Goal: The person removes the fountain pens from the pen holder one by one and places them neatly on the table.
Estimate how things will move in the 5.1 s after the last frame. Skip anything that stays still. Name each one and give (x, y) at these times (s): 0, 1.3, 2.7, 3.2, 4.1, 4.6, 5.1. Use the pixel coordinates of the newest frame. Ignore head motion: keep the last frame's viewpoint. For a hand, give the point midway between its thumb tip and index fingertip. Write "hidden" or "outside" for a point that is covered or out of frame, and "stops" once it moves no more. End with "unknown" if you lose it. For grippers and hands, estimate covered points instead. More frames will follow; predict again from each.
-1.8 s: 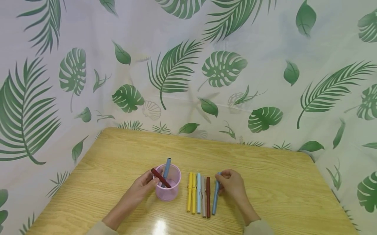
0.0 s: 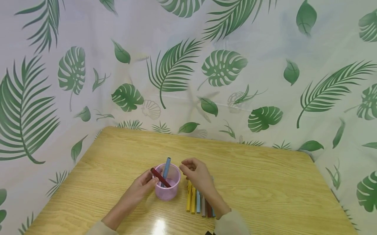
blue fountain pen: (166, 172) (167, 171) (192, 165) (211, 163) (245, 169) (253, 172) (249, 177)
right hand: (188, 161) (173, 160) (207, 157) (224, 152) (252, 153) (257, 154) (252, 157)

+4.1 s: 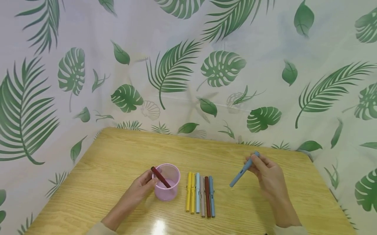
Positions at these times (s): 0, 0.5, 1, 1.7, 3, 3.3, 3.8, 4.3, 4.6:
blue fountain pen: (244, 169) (252, 172) (249, 177) (239, 184) (221, 192) (220, 194) (218, 197) stops
right hand: (250, 153) (256, 154) (251, 157) (241, 163) (223, 169) (222, 171) (222, 171) (216, 166) (206, 162)

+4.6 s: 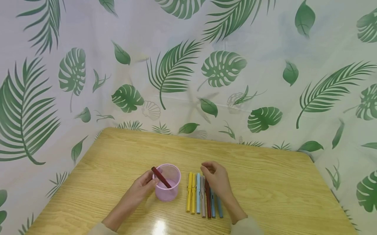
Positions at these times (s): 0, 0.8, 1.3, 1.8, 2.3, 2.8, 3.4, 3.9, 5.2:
dark red fountain pen: (161, 178) (161, 178) (161, 178) (162, 175) (174, 172) (180, 168) (198, 162) (224, 163) (254, 176)
right hand: (206, 162) (175, 160) (164, 163) (163, 165) (177, 157) (194, 155) (212, 151) (235, 149) (259, 160)

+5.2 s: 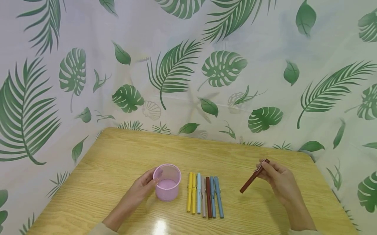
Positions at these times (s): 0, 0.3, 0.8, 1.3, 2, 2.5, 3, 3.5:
dark red fountain pen: (254, 176) (250, 179) (245, 184) (241, 189) (232, 193) (228, 195) (227, 196) (225, 197)
right hand: (259, 160) (254, 161) (247, 164) (244, 167) (235, 168) (230, 170) (228, 173) (228, 173)

